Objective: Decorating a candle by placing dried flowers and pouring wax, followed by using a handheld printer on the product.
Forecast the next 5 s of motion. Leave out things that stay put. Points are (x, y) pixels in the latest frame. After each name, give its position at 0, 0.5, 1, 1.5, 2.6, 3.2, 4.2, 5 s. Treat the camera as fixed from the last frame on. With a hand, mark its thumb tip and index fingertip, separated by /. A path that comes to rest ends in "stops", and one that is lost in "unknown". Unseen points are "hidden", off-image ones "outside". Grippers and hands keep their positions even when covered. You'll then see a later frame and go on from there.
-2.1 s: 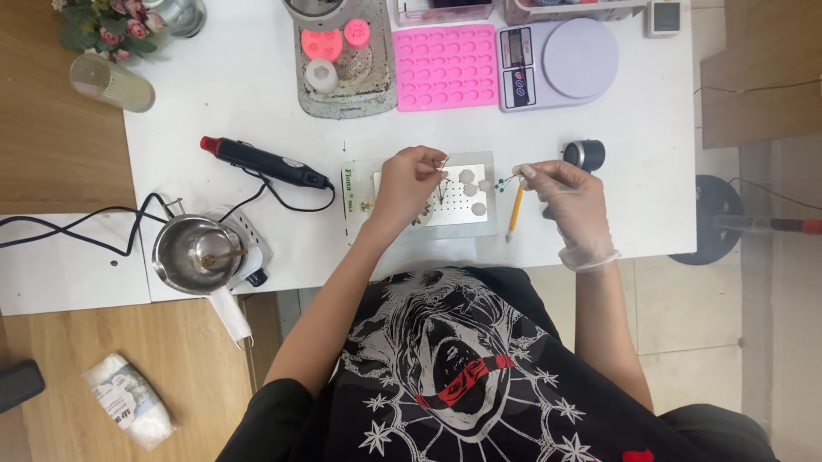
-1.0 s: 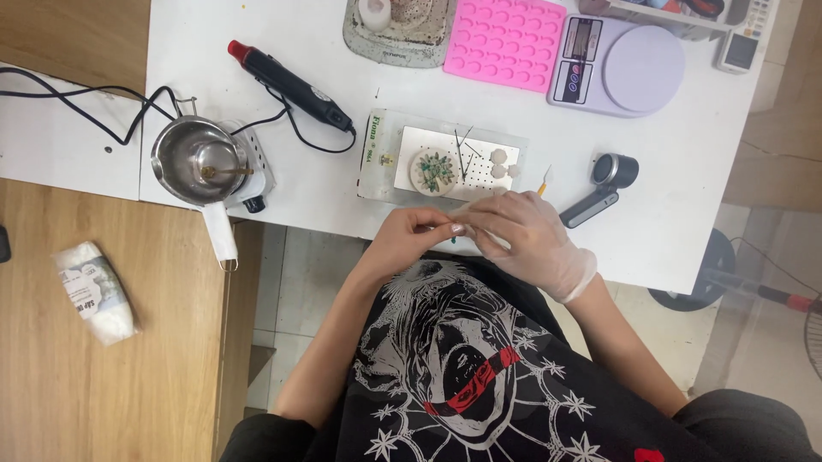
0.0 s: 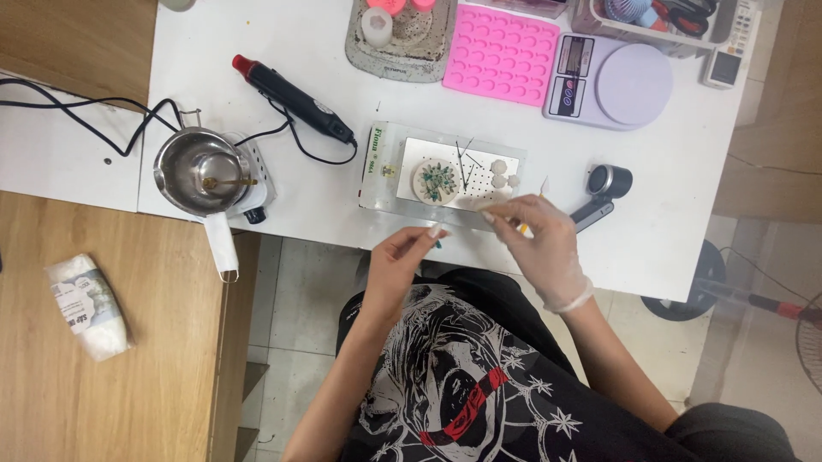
green dried flower sprig: (438, 243) (440, 173) (435, 184) (440, 181) (449, 182) (443, 177) hidden hidden
left hand: (432, 234)/(441, 234) (436, 169)/(431, 175) (429, 176)/(428, 175) (434, 174)/(431, 174) (421, 209)/(417, 183) (426, 211)/(425, 184) (446, 215)/(441, 177) (440, 216)/(443, 183)
right hand: (491, 223)/(486, 210) (489, 169)/(489, 160) (444, 189)/(443, 181) (452, 178)/(451, 174) (464, 185)/(468, 177) (448, 188)/(460, 190) (481, 180)/(489, 186) (469, 199)/(472, 192)

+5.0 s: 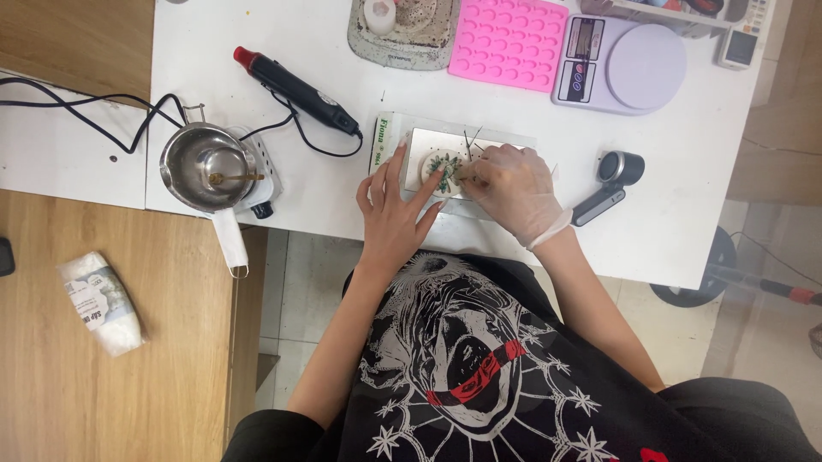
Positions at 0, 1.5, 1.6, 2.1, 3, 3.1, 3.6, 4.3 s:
steel melting pot with white handle: (207, 167) (207, 167) (207, 167) (241, 176) (235, 164) (233, 165) (236, 165) (335, 168)
long gold spoon: (236, 177) (236, 177) (236, 177) (267, 184) (208, 164) (204, 148) (195, 161) (351, 152)
left hand: (438, 204)/(439, 170) (415, 215)/(403, 183) (375, 221)/(376, 204) (262, 246)/(236, 245) (271, 209)/(301, 214) (268, 210)/(299, 208) (272, 212)/(292, 230) (358, 235)/(370, 254)
right hand: (466, 186)/(469, 179) (453, 187)/(446, 161) (427, 196)/(416, 162) (307, 170)/(314, 162) (241, 140)/(242, 140) (241, 123)/(240, 124) (230, 125)/(235, 142) (413, 114)/(395, 119)

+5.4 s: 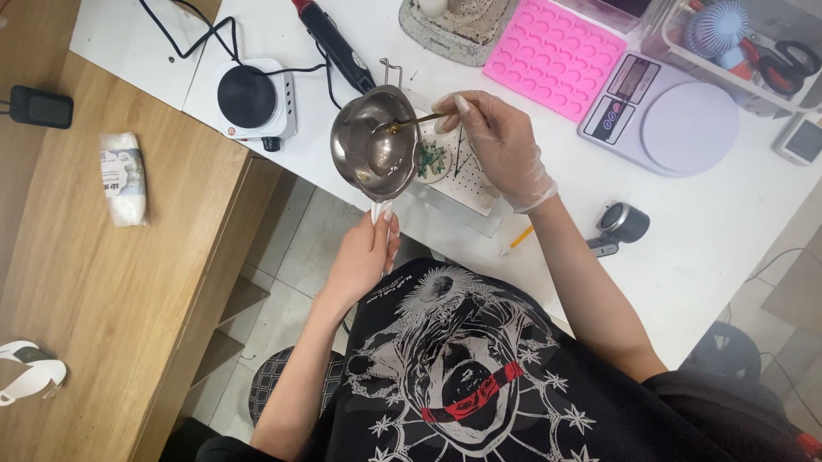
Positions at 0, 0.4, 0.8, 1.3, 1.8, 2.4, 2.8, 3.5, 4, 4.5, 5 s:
steel melting pot with white handle: (375, 144) (377, 141) (380, 140) (382, 140) (382, 140) (382, 138) (382, 137) (385, 139) stops
long gold spoon: (423, 119) (423, 120) (424, 120) (426, 120) (429, 120) (430, 119) (430, 119) (431, 120) (434, 121) (438, 120) (442, 121)
left hand: (387, 211)/(392, 234) (389, 208)/(394, 232) (390, 207)/(393, 231) (389, 206)/(393, 231) (388, 205)/(391, 230) (385, 202)/(387, 227) (384, 203)/(386, 227) (385, 206)/(384, 223) (389, 209)/(383, 218) stops

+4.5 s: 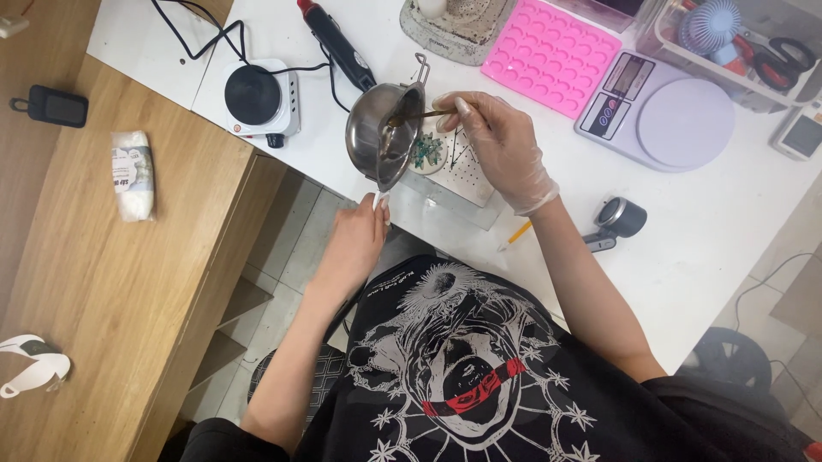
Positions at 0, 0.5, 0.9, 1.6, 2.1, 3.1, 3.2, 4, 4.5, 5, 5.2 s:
steel melting pot with white handle: (385, 136) (387, 134) (389, 133) (397, 133) (395, 130) (404, 130) (404, 130) (406, 126) stops
long gold spoon: (428, 114) (431, 114) (436, 113) (443, 120) (456, 120) (455, 130) (457, 122) (461, 136) (462, 111) (462, 130) (462, 134)
left hand: (383, 206)/(379, 215) (381, 209)/(377, 211) (381, 207)/(376, 209) (384, 204)/(378, 208) (377, 203)/(368, 206) stops
right hand: (463, 108)/(441, 103) (463, 108)/(443, 104) (465, 109)/(445, 103) (468, 117)/(450, 108) (487, 130)/(477, 115) (514, 137)/(489, 124) (511, 131)/(487, 117) (518, 146)/(496, 130) (501, 127)/(478, 107) (516, 148)/(491, 131) (515, 150)/(491, 133)

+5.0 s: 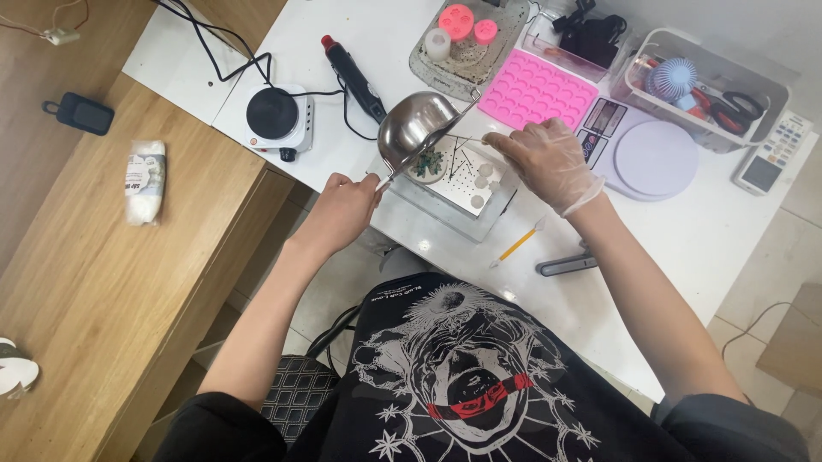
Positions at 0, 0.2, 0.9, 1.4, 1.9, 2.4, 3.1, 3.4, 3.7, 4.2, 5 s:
steel melting pot with white handle: (417, 132) (419, 131) (408, 131) (409, 132) (378, 121) (348, 160) (253, 114) (260, 104) (258, 100) (263, 99) (254, 64)
long gold spoon: (464, 137) (463, 141) (469, 149) (469, 150) (475, 140) (396, 193) (283, 135) (282, 123) stops
left hand: (378, 195)/(371, 201) (380, 196)/(372, 199) (379, 192)/(369, 197) (381, 191)/(370, 198) (376, 177)/(384, 199) (356, 207)/(369, 228) (262, 152)/(275, 167) (265, 148)/(279, 157) (265, 139)/(281, 152) (264, 141)/(275, 137) (215, 82)/(193, 70)
right hand: (509, 155)/(489, 139) (507, 157)/(488, 142) (517, 175)/(493, 157) (518, 173)/(494, 157) (511, 173)/(499, 162) (426, 214)/(413, 236) (264, 126)/(267, 148) (294, 85)/(312, 85) (322, 87)/(331, 88) (331, 97)/(334, 97) (515, 106)/(519, 83)

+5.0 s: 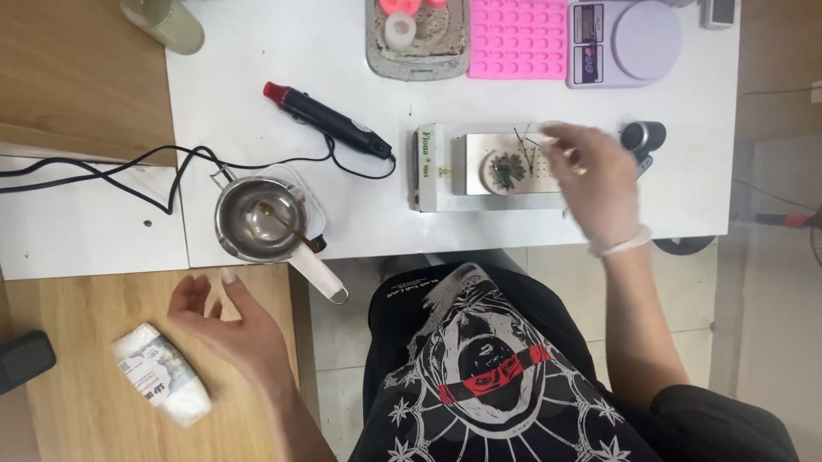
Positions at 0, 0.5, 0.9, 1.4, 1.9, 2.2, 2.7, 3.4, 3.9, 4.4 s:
bunch of thin dark stems: (527, 149) (527, 149) (527, 149) (527, 149) (527, 149) (527, 149) (527, 149) (527, 154) (527, 131) (591, 131)
left hand: (234, 279)/(197, 280) (375, 254)/(391, 254) (286, 264)/(296, 262) (270, 270)/(302, 265) (280, 270)/(303, 268) (296, 263)/(309, 252) (343, 255)/(356, 256) (363, 242)/(368, 250) (381, 236)/(383, 249) (391, 249)/(391, 264)
right hand: (550, 152)/(543, 130) (584, 156)/(580, 142) (584, 150)/(582, 139) (538, 182)/(540, 173) (535, 183)/(537, 172) (532, 186)/(530, 176) (528, 179)/(534, 160) (527, 168)/(533, 165) (527, 151)/(532, 148) (580, 141)/(567, 145)

